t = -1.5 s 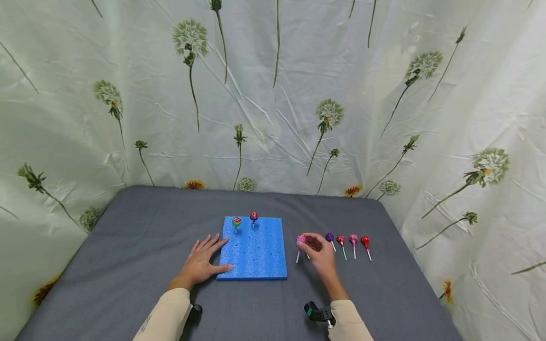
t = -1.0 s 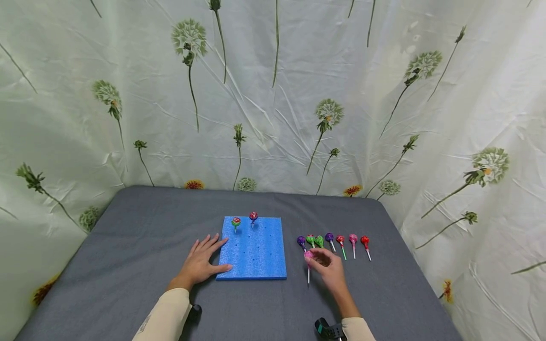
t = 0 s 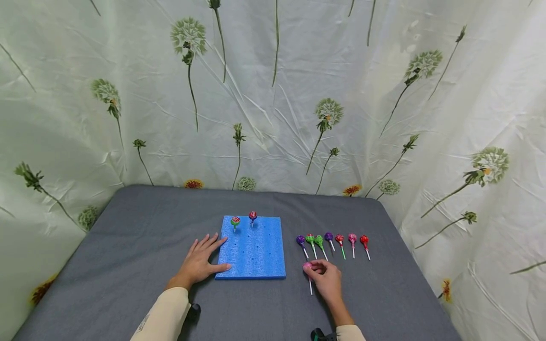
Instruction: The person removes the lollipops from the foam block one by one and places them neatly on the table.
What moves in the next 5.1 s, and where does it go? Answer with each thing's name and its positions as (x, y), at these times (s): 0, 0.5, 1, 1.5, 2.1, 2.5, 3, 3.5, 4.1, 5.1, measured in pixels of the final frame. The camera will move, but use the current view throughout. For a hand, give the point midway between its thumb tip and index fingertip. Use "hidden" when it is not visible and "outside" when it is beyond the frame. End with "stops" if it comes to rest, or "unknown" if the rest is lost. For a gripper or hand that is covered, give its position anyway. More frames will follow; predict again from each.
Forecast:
right hand: (305, 268) (305, 268) (308, 266) (306, 256) (280, 235) (269, 225) (254, 215) (249, 218) (247, 217) (260, 218)

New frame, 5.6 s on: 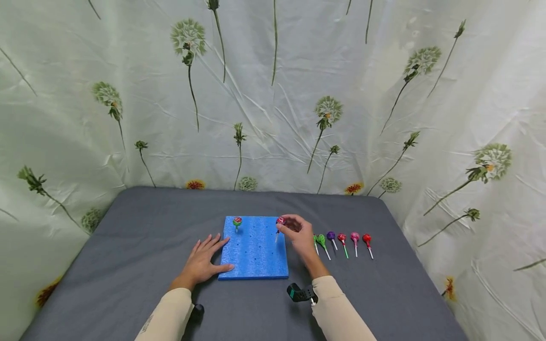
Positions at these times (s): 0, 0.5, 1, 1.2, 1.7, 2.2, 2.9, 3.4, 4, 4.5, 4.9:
purple lollipop: (280, 223) (300, 227) (315, 242) (321, 248) (325, 260) (324, 258) (321, 259) (326, 263) stops
right hand: (277, 223) (297, 228) (314, 242) (320, 247) (322, 260) (320, 259) (318, 258) (325, 252) (311, 232) (292, 220) (272, 217)

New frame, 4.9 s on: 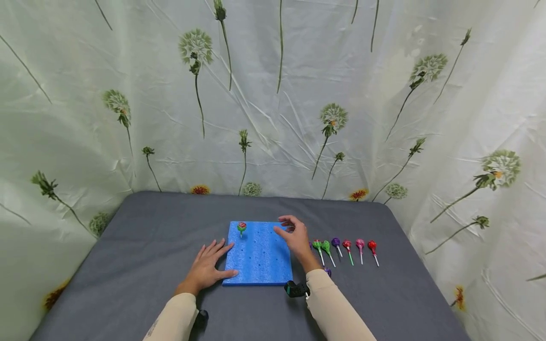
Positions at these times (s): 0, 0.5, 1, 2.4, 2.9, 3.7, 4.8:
green lollipop: (241, 228) (241, 228) (242, 228) (257, 232) (273, 235) (307, 246) (340, 272)
right hand: (274, 225) (249, 227) (236, 230) (251, 230) (268, 234) (304, 247) (339, 269)

